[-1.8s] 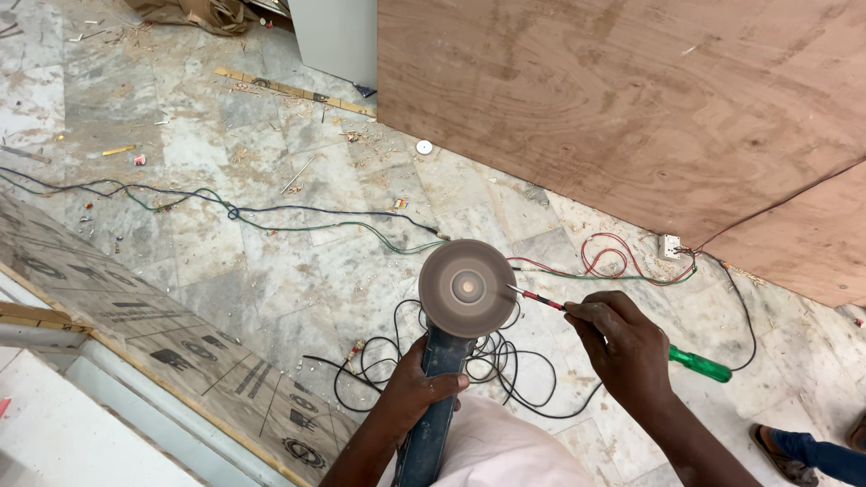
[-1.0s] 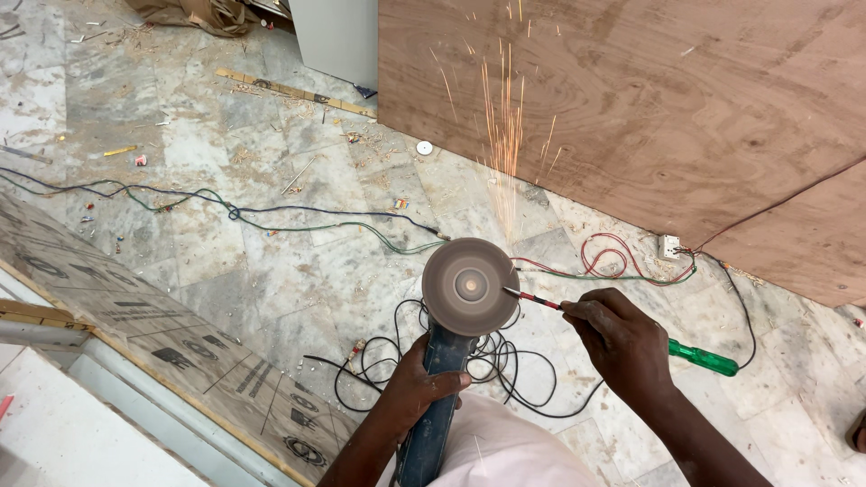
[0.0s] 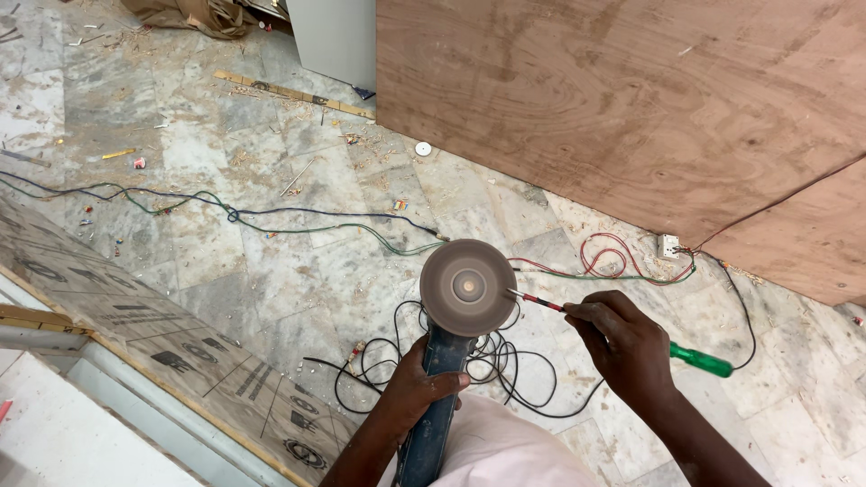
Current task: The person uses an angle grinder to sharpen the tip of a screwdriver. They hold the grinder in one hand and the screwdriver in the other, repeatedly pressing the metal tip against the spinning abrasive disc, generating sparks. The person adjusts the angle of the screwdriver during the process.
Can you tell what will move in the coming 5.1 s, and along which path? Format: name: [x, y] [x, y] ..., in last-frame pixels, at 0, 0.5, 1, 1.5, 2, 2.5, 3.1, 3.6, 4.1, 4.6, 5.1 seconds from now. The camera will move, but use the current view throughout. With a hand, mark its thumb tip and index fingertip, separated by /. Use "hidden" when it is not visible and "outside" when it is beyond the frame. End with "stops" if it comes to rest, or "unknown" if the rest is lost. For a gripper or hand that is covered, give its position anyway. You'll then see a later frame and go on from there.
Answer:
green-handled screwdriver: [620, 330] [610, 337] [608, 339] [603, 346] [621, 335] [623, 333] [621, 332] [623, 334] [625, 334] [624, 336] [616, 332]
right hand: [571, 320]/[571, 307] [586, 323]/[588, 315] [588, 323]/[585, 314] [596, 319]/[577, 321] [578, 319]/[577, 303] [575, 322]/[570, 303] [573, 322]/[568, 304] [576, 323]/[570, 306] [575, 323]/[570, 305] [576, 324]/[570, 305] [613, 315]/[596, 306]

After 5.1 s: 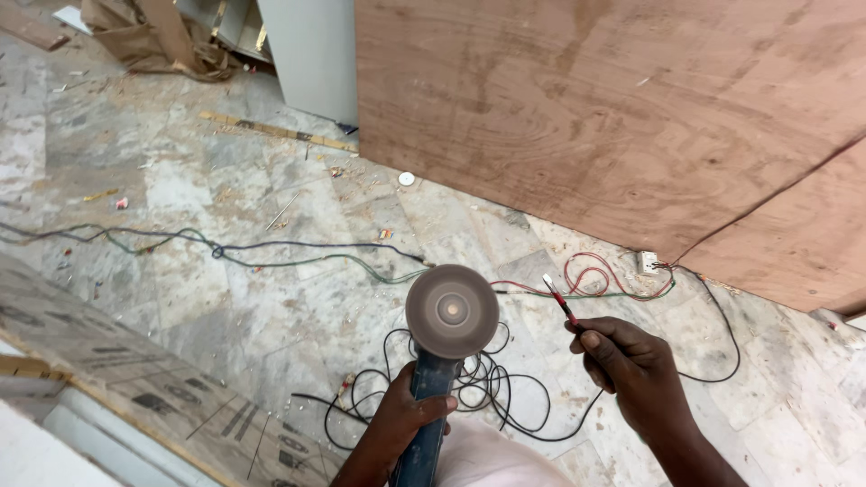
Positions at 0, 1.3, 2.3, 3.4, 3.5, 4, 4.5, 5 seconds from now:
right hand: [589, 337]/[572, 329] [581, 343]/[574, 332] [555, 341]/[556, 330] [552, 341]/[550, 329] [553, 341]/[551, 329] [553, 342]/[553, 330] [553, 342]/[553, 330] [564, 346]/[567, 335]

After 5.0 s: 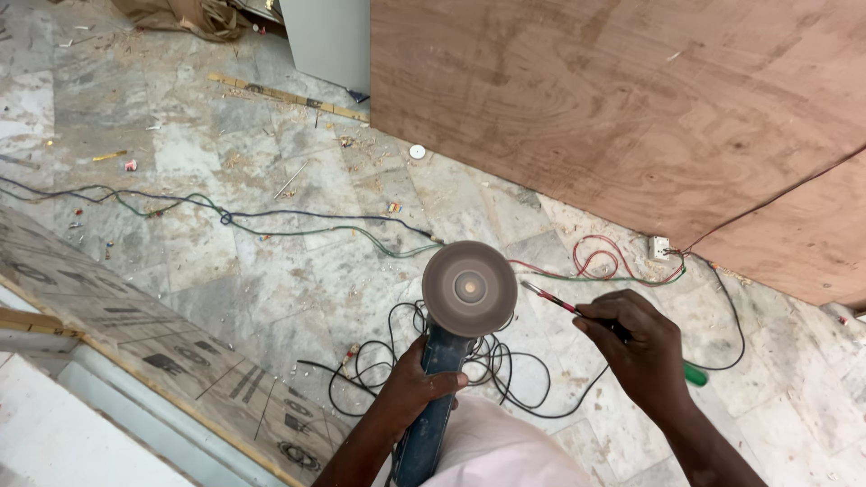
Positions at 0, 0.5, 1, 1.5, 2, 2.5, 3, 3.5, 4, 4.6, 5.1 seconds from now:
green-handled screwdriver: [613, 331] [602, 351] [617, 338] [622, 333] [622, 330] [617, 329] [618, 335] [615, 337] [615, 338] [597, 346] [616, 346]

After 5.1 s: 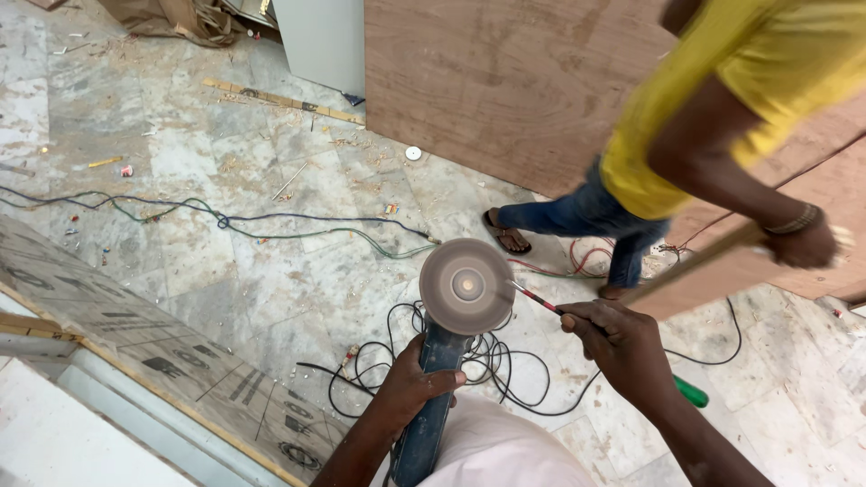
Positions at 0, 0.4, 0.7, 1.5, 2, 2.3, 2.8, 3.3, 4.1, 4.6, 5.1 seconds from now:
right hand: [565, 323]/[562, 312] [566, 320]/[566, 308] [563, 320]/[564, 307] [565, 322]/[564, 307] [579, 319]/[566, 330] [576, 323]/[567, 307] [571, 324]/[556, 306] [572, 324]/[555, 305] [571, 323]/[557, 304] [605, 307]/[584, 308] [597, 313]/[578, 313]

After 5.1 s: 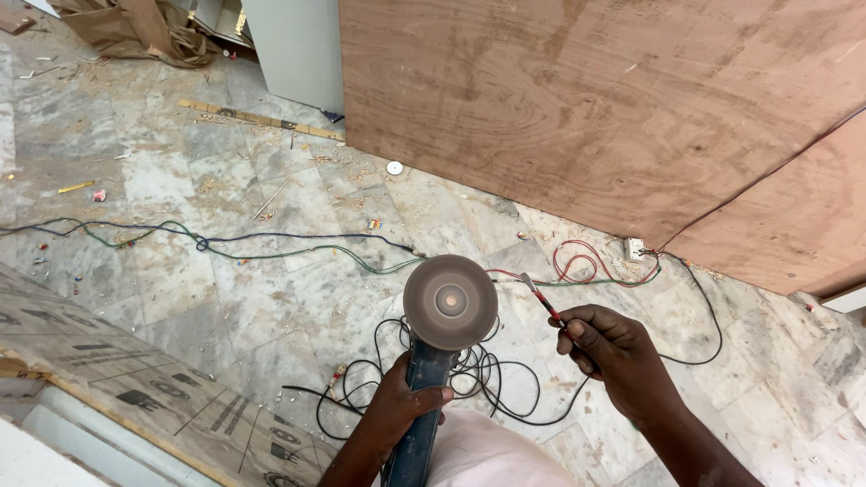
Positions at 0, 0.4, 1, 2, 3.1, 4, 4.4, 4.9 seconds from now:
green-handled screwdriver: [582, 350] [597, 340] [596, 339] [591, 343] [589, 354] [601, 336] [603, 338] [600, 348]
right hand: [575, 323]/[558, 324] [553, 325]/[545, 311] [550, 329]/[538, 312] [582, 319]/[570, 310] [585, 321]/[565, 325] [554, 327]/[545, 312] [555, 329]/[545, 313] [578, 331]/[570, 313]

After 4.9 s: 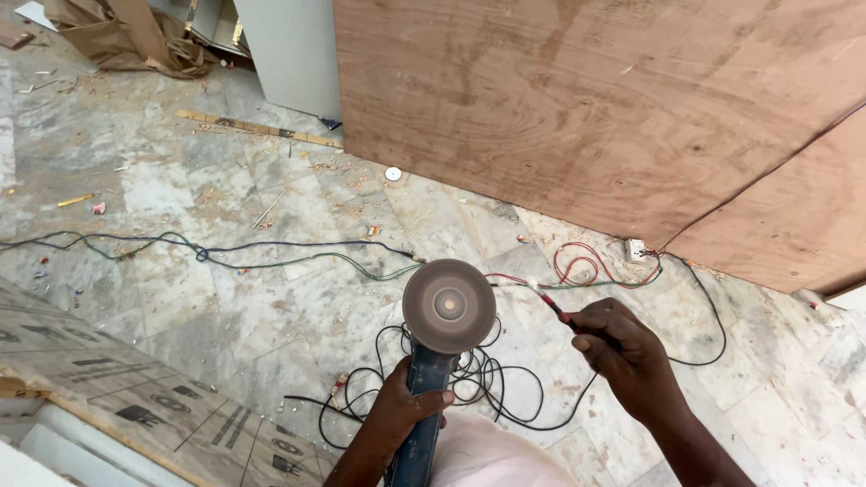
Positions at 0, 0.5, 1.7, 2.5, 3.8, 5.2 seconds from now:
blue angle grinder: [430, 371] [430, 371] [428, 373] [429, 374] [430, 359] [423, 340]
green-handled screwdriver: [598, 352] [585, 350] [590, 345] [591, 347] [595, 351] [497, 347]
left hand: [452, 393]/[433, 366] [451, 394]/[430, 360] [448, 396]/[431, 363] [449, 398]/[430, 364] [444, 387]/[431, 364] [441, 355]/[444, 329]
right hand: [576, 335]/[567, 317] [567, 334]/[555, 324] [546, 334]/[536, 317] [549, 337]/[538, 320] [598, 326]/[579, 324] [478, 317]/[470, 311]

